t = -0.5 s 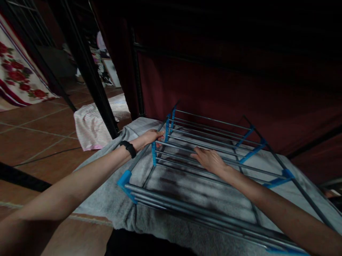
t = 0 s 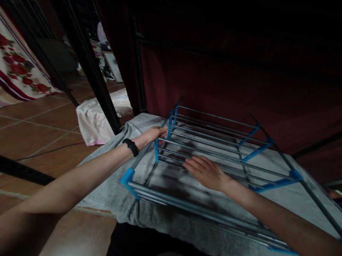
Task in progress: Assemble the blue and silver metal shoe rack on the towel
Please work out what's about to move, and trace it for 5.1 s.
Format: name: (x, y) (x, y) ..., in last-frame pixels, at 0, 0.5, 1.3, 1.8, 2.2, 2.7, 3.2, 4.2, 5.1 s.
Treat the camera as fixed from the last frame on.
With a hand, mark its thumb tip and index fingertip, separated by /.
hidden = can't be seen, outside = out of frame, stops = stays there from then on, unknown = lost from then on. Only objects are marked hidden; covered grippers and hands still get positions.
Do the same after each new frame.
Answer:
silver metal rod: (211, 156) (211, 158) (211, 158) (210, 158) (210, 158) (209, 161) (209, 161) (211, 160) (210, 166)
right hand: (194, 171)/(185, 163) (187, 161)/(188, 162) (187, 160)/(189, 160) (187, 160)/(189, 161) (189, 160)/(191, 161) (189, 160)/(190, 161) (189, 159)/(191, 161) (192, 161)/(192, 161) (192, 165)/(193, 166)

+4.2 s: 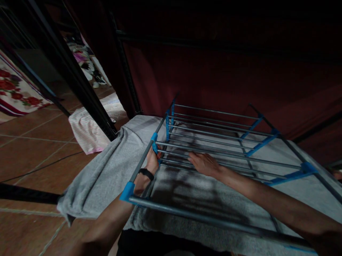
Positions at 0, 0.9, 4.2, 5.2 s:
silver metal rod: (209, 158) (209, 164) (210, 174) (211, 174)
right hand: (190, 160)/(191, 161) (191, 165)/(192, 165) (190, 177)/(192, 174) (191, 176)/(193, 173)

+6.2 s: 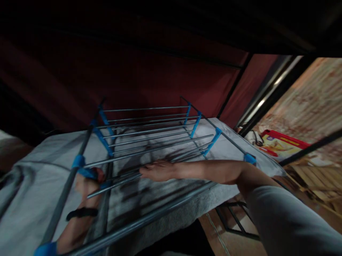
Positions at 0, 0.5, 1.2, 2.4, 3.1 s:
silver metal rod: (158, 169) (163, 158) (162, 159) (163, 153) (164, 154)
left hand: (89, 168)/(95, 174) (89, 166)/(102, 174) (84, 172)/(101, 175) (104, 177)/(103, 177) (106, 177)/(106, 174)
right hand: (143, 179)/(146, 176) (143, 170)/(146, 168) (143, 169)/(142, 168) (142, 166)/(139, 163) (142, 167)/(141, 166)

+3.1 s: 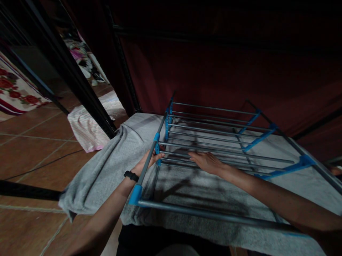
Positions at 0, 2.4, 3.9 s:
blue and silver metal shoe rack: (212, 156) (216, 153) (221, 150)
silver metal rod: (215, 156) (234, 149) (220, 150)
left hand: (164, 155)/(163, 152) (251, 148)/(252, 141) (294, 160)/(289, 160)
right hand: (192, 160)/(189, 157) (314, 156)/(291, 155) (301, 155)/(296, 158)

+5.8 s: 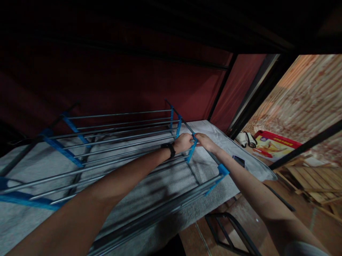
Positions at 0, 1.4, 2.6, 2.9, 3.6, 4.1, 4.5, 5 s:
blue and silver metal shoe rack: (138, 160) (142, 166) (134, 162) (133, 163) (132, 167) (135, 174) stops
silver metal rod: (138, 158) (137, 162) (134, 160) (132, 160) (130, 165) stops
left hand: (193, 143)/(192, 144) (163, 155)/(162, 154) (164, 154)/(161, 151) (147, 157)/(142, 157) (147, 156)/(142, 156) (115, 170)/(117, 165) (109, 169)/(107, 171) (108, 172)/(105, 169)

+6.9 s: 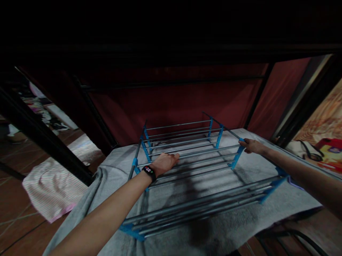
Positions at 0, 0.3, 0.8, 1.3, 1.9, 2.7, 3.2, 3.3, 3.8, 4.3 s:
blue and silver metal shoe rack: (190, 165) (191, 164) (189, 165) (193, 174) (193, 178) (195, 177) (198, 177) (200, 175) (203, 172) (204, 174)
left hand: (179, 161)/(176, 160) (179, 161)/(176, 160) (165, 161)/(168, 151) (134, 193)/(132, 184) (133, 192)/(133, 183) (132, 191)/(132, 182) (133, 191)/(132, 183) (134, 192)/(132, 184) (138, 189)/(133, 181) (136, 188)/(132, 183)
right hand: (238, 142)/(241, 146) (238, 142)/(241, 146) (237, 141)/(239, 145) (267, 163)/(265, 164) (268, 163)/(264, 163) (266, 162)/(264, 161) (271, 160)/(265, 161) (274, 160)/(266, 160) stops

